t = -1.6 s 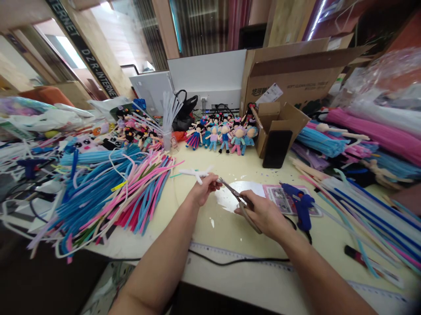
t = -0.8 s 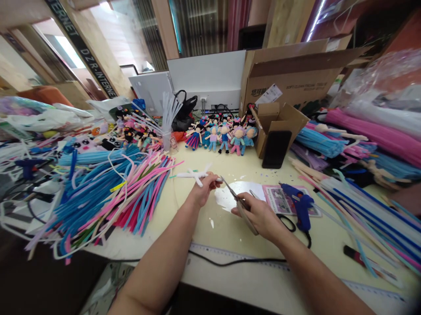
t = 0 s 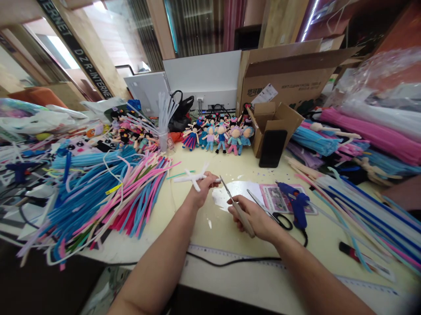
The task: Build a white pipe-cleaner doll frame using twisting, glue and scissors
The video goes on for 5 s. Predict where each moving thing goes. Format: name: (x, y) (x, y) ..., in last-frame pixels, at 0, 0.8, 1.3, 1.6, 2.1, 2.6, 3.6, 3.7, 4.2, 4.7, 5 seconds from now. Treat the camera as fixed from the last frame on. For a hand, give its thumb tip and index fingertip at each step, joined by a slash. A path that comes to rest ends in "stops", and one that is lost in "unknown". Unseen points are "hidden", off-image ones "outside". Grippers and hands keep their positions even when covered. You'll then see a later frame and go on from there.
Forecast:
white pipe-cleaner doll frame: (195, 178) (191, 179) (189, 180) (187, 180) (199, 182) (209, 188) stops
grey-handled scissors: (237, 207) (239, 207) (241, 208) (254, 195) (247, 222) stops
left hand: (217, 179)/(213, 184) (214, 179)/(210, 184) (215, 180)/(210, 185) (213, 181)/(208, 186) (223, 186)/(217, 192) (233, 197)/(226, 203) (236, 200)/(229, 205) (236, 200)/(229, 205) (235, 198)/(227, 203) stops
right hand: (229, 207)/(228, 206) (231, 207)/(230, 209) (230, 210)/(228, 208) (241, 194)/(240, 196) (243, 202)/(241, 205) (237, 205)/(236, 207) (237, 202)/(242, 210) (237, 202)/(242, 210) (237, 202)/(238, 211) (236, 202)/(235, 212) (235, 206)/(234, 214)

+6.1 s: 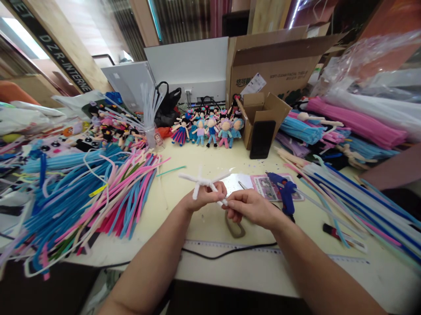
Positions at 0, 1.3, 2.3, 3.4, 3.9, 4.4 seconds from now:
white pipe-cleaner doll frame: (201, 182) (181, 172) (170, 172) (172, 170) stops
left hand: (225, 198)/(217, 200) (202, 169)/(198, 176) (191, 165)/(188, 172) (191, 165)/(188, 173) (193, 166)/(190, 175) (195, 167)/(191, 175)
right hand: (224, 203)/(226, 211) (222, 189)/(219, 186) (224, 183)/(217, 182) (223, 143)/(220, 142) (280, 49)/(275, 52) (246, 104)/(247, 108)

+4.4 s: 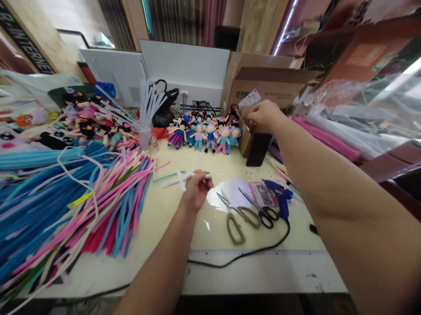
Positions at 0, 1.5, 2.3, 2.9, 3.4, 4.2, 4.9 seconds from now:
white pipe-cleaner doll frame: (185, 179) (187, 181) (188, 182) (190, 182) (190, 181) (202, 181) (212, 179)
left hand: (207, 176)/(202, 184) (211, 179)/(204, 185) (211, 179)/(205, 185) (212, 179)/(207, 187) (213, 180)/(209, 187) (224, 184)/(222, 191) (230, 187)/(226, 191)
right hand: (251, 120)/(250, 123) (242, 193)/(238, 192) (235, 195)/(232, 195) (268, 104)/(263, 104) (251, 116)/(250, 105) (227, 192)/(227, 193) (233, 192)/(232, 197)

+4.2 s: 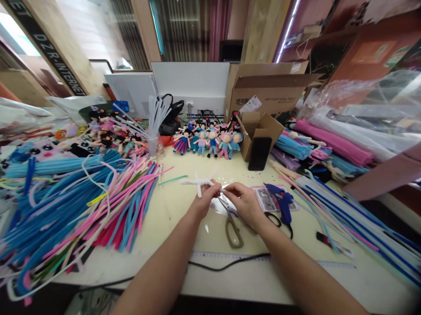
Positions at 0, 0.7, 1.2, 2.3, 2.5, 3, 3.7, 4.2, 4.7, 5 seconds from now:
white pipe-cleaner doll frame: (201, 182) (209, 180) (210, 179) (220, 184) (220, 183) (220, 183) (219, 181) (218, 180) (214, 178) (210, 177)
left hand: (221, 185)/(220, 192) (227, 188)/(223, 192) (222, 184)/(222, 175) (224, 186)/(226, 184) (224, 185)/(224, 185) (227, 190)/(224, 186) (225, 186)/(224, 181) (225, 188)/(221, 182) (221, 186)/(220, 179) (218, 184)/(216, 179)
right hand: (224, 192)/(224, 193) (229, 192)/(228, 197) (228, 195)/(227, 202) (232, 192)/(230, 196) (230, 191)/(228, 194) (227, 198)/(227, 194) (251, 235)/(245, 222) (356, 201)/(347, 198) (347, 199)/(339, 195) (352, 203)/(347, 204)

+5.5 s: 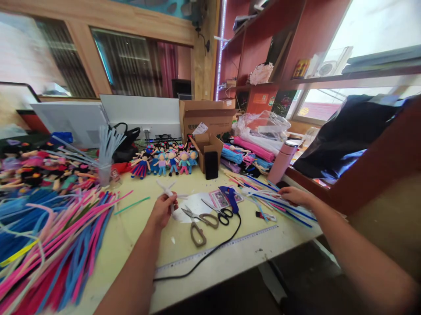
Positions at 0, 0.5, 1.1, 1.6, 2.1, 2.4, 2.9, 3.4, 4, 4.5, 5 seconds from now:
white pipe-cleaner doll frame: (168, 192) (169, 192) (167, 192) (168, 192) (169, 194) (168, 192) (169, 190) (167, 190) (178, 191) (174, 190) (180, 188)
long white pipe cleaner: (280, 200) (271, 200) (284, 204) (304, 214) (298, 240) (224, 244) (199, 233) (194, 236) (200, 240) stops
left hand: (178, 195)/(175, 194) (178, 195)/(174, 194) (177, 195)/(174, 194) (178, 195)/(174, 194) (176, 195)/(174, 191) (174, 197)/(176, 190) (173, 193)/(175, 187) (172, 192)/(171, 187) (180, 192)/(181, 194) (178, 193)/(178, 188) (184, 194)/(184, 188)
right hand: (279, 197)/(276, 197) (259, 186)/(259, 191) (265, 186)/(268, 194) (277, 192)/(281, 197) (252, 210)/(256, 217) (202, 215)/(204, 223) (182, 197)/(183, 185) (184, 196)/(185, 189) (196, 199)/(193, 198) (229, 199)/(235, 198) unknown

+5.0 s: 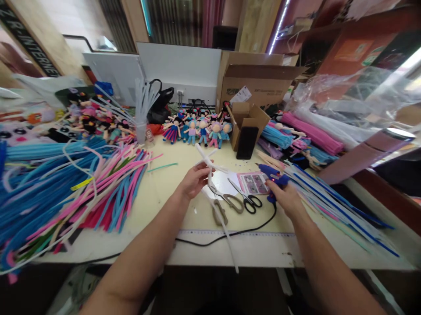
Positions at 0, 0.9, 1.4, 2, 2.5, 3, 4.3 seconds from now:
blue hot glue gun: (256, 178) (241, 171) (238, 172) (235, 174) stops

